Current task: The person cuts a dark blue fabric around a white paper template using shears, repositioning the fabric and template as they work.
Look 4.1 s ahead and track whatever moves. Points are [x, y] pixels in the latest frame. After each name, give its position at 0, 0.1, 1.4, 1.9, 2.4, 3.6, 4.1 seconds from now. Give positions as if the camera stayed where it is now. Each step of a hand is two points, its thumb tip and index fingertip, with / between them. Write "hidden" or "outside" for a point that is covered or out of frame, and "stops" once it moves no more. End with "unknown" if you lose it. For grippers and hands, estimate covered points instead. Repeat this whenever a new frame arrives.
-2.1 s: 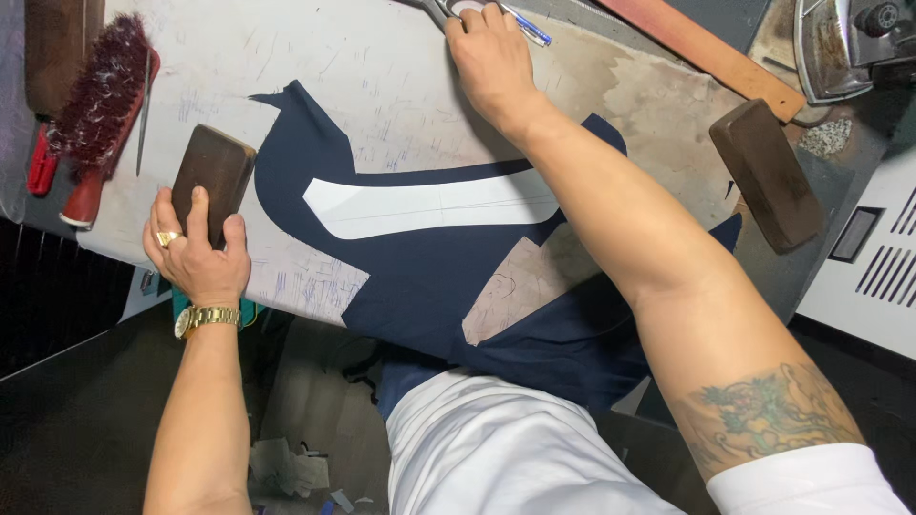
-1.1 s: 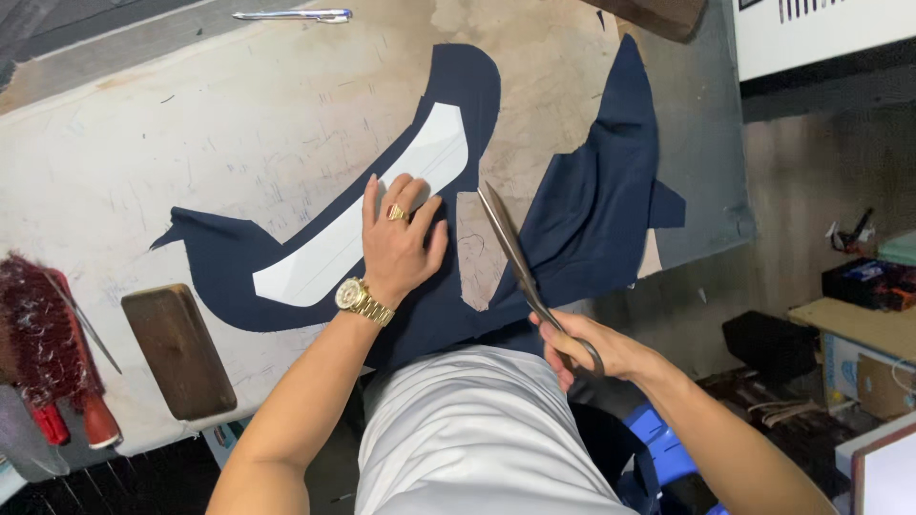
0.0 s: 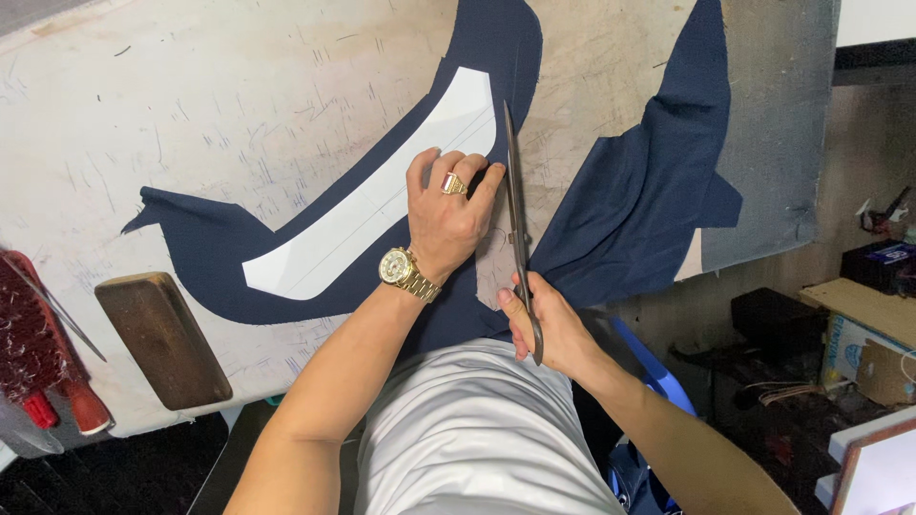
large metal shears: [520, 240] [518, 239] [522, 239] [523, 240] [522, 229] [597, 168] [610, 100]
dark blue fabric: [455, 293] [454, 292] [454, 291] [454, 291] [453, 290] [393, 272] [393, 272]
left hand: [492, 175]/[500, 167] [493, 175]/[499, 167] [493, 177]/[499, 167] [493, 177]/[498, 167] [491, 177]/[498, 167] [498, 168]/[485, 158] [464, 151]/[451, 135]
right hand: [500, 292]/[506, 288] [500, 291]/[505, 287] [506, 290]/[508, 289] [512, 290]/[510, 294] [509, 281]/[510, 286] [633, 214]/[631, 230] [672, 149]/[641, 130]

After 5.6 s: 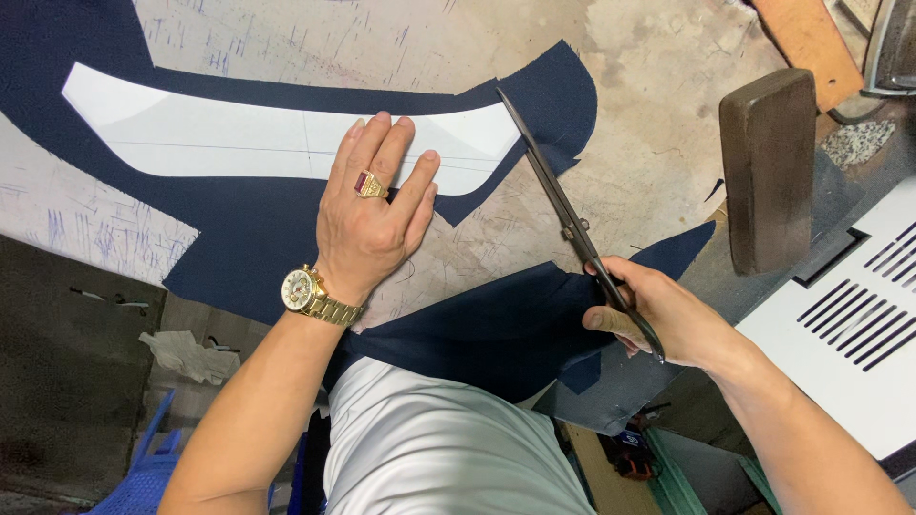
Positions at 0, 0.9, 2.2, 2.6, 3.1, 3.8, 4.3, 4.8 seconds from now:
large metal shears: [574, 229] [567, 222] [583, 284] [595, 253] [575, 232] stops
left hand: [436, 180]/[438, 156] [436, 181]/[437, 155] [410, 286]/[390, 258] [496, 175]/[493, 162] [501, 176]/[498, 169] stops
right hand: [579, 323]/[578, 286] [573, 319]/[575, 277] [612, 351]/[578, 315] [625, 326]/[611, 330] [589, 313]/[585, 285] [578, 318]/[585, 298] [579, 320]/[587, 294] [575, 327]/[583, 299]

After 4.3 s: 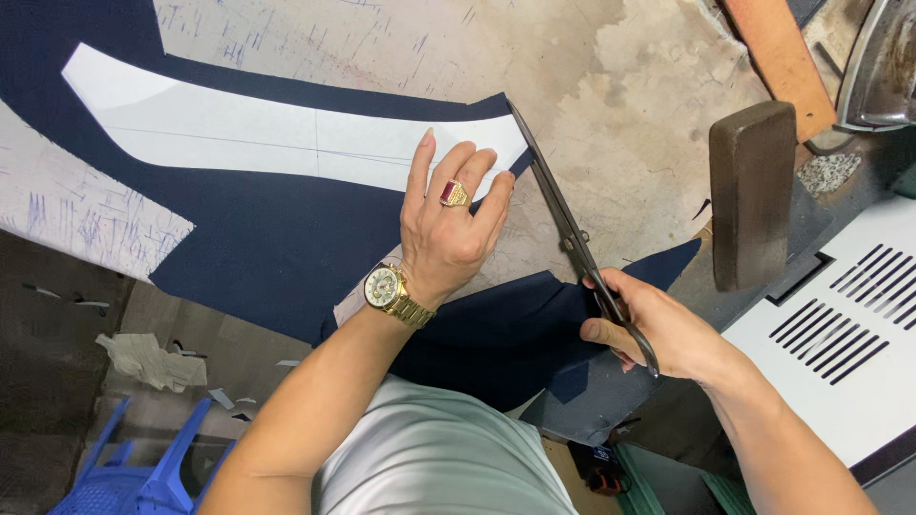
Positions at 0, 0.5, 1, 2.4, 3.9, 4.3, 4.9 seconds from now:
large metal shears: [574, 240] [574, 240] [572, 236] [631, 196] [603, 146] stops
dark blue fabric: [293, 236] [293, 236] [293, 236] [293, 236] [210, 130] [213, 137] [139, 153]
white paper template: [315, 143] [315, 143] [315, 143] [315, 143] [297, 24] [281, 16] [229, 43]
left hand: [509, 182]/[507, 176] [508, 181]/[507, 176] [509, 180]/[508, 175] [509, 251]/[506, 231] outside [138, 237]/[89, 189] outside
right hand: [575, 327]/[581, 303] [571, 334]/[577, 308] [568, 327]/[580, 300] [590, 271]/[608, 239] [234, 277]/[249, 261] [473, 301]/[476, 296] [300, 280]/[319, 251]

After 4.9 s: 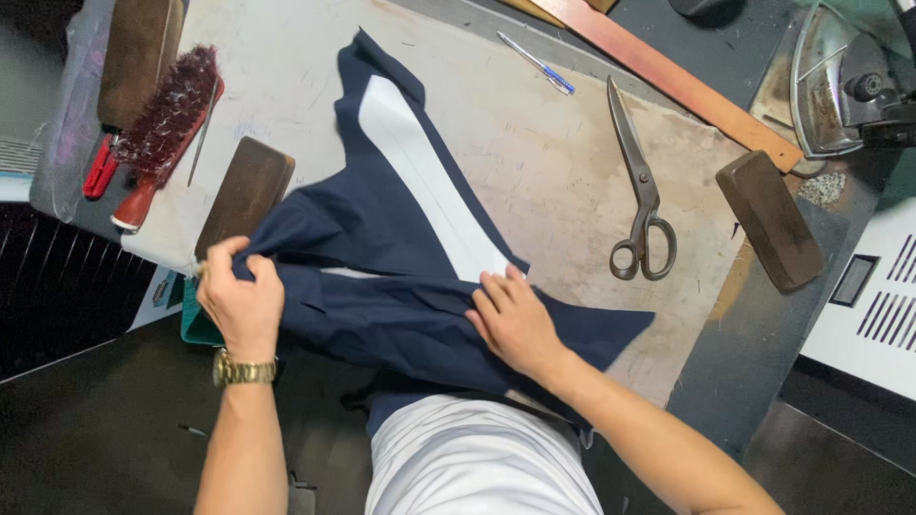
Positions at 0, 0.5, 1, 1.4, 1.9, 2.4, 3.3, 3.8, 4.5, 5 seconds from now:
large metal shears: [644, 186] [644, 186] [644, 186] [644, 186] [635, 208] [591, 374] [576, 347] stops
dark blue fabric: [379, 243] [367, 248] [381, 253] [340, 219] [354, 232] [366, 243] [388, 249] stops
white paper template: [428, 180] [427, 201] [431, 212] [437, 197] [429, 202] [440, 224] [438, 228] stops
left hand: [248, 258]/[246, 242] [384, 86]/[373, 59] [421, 148]/[423, 120] [436, 219]/[437, 196] [468, 313]/[473, 300] [476, 315]/[469, 299] [495, 307]/[494, 303] stops
right hand: [463, 310]/[473, 289] [438, 317]/[445, 300] [448, 347]/[453, 343] [514, 313]/[518, 304] [636, 272]/[641, 252] [627, 411]/[640, 433] [607, 397]/[605, 390] [615, 399]/[610, 394] [616, 401]/[613, 400] [617, 401]/[615, 403]

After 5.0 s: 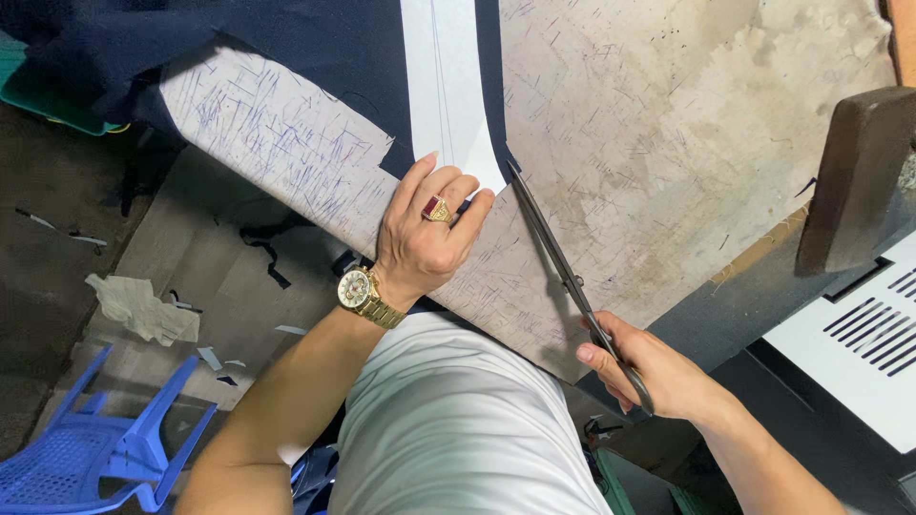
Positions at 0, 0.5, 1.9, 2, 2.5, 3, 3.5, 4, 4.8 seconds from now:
large metal shears: [574, 283] [573, 283] [568, 285] [569, 285] [563, 286] [561, 287] [550, 281] [543, 283] [538, 270]
white paper template: [442, 40] [443, 40] [444, 46] [444, 46] [445, 59] [443, 50] [441, 52] [440, 50] [441, 59]
right hand: [587, 350]/[578, 346] [586, 350]/[578, 348] [574, 349]/[570, 346] [574, 350]/[571, 345] [566, 346]/[565, 349] [563, 349]/[563, 347] [549, 340]/[549, 341] [541, 347]/[540, 348] [531, 330]/[536, 333]

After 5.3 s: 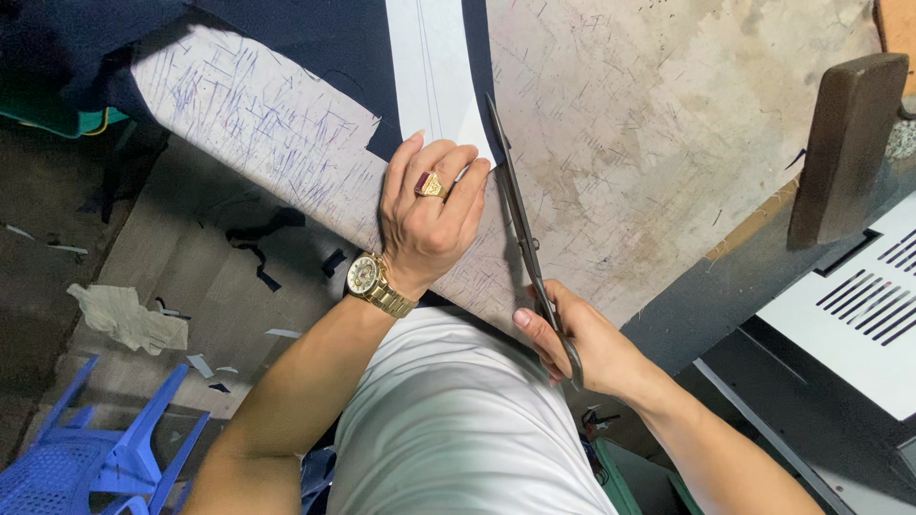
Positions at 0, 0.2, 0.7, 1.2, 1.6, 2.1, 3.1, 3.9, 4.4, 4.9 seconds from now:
large metal shears: [528, 245] [521, 228] [515, 230] [513, 223] [504, 191] [501, 194] [498, 179] [487, 154] [486, 156] [494, 154]
dark blue fabric: [329, 34] [328, 35] [330, 35] [320, 18] outside outside outside outside outside outside
white paper template: [426, 29] [427, 30] [427, 31] outside outside outside outside outside outside outside
left hand: [485, 170]/[485, 162] [485, 171]/[485, 162] [483, 171]/[484, 162] [466, 169]/[471, 145] [463, 169]/[458, 143] [461, 166]/[456, 140] [430, 145]/[441, 132] [432, 138]/[439, 118] [431, 134]/[438, 113] outside
right hand: [518, 313]/[522, 319] [511, 300]/[514, 301] [505, 297]/[505, 301] [499, 303]/[498, 291] [480, 270]/[488, 258] [477, 273]/[485, 264] [476, 260]/[481, 251] [458, 231]/[465, 225] [456, 237]/[462, 229] [474, 230]/[476, 222]

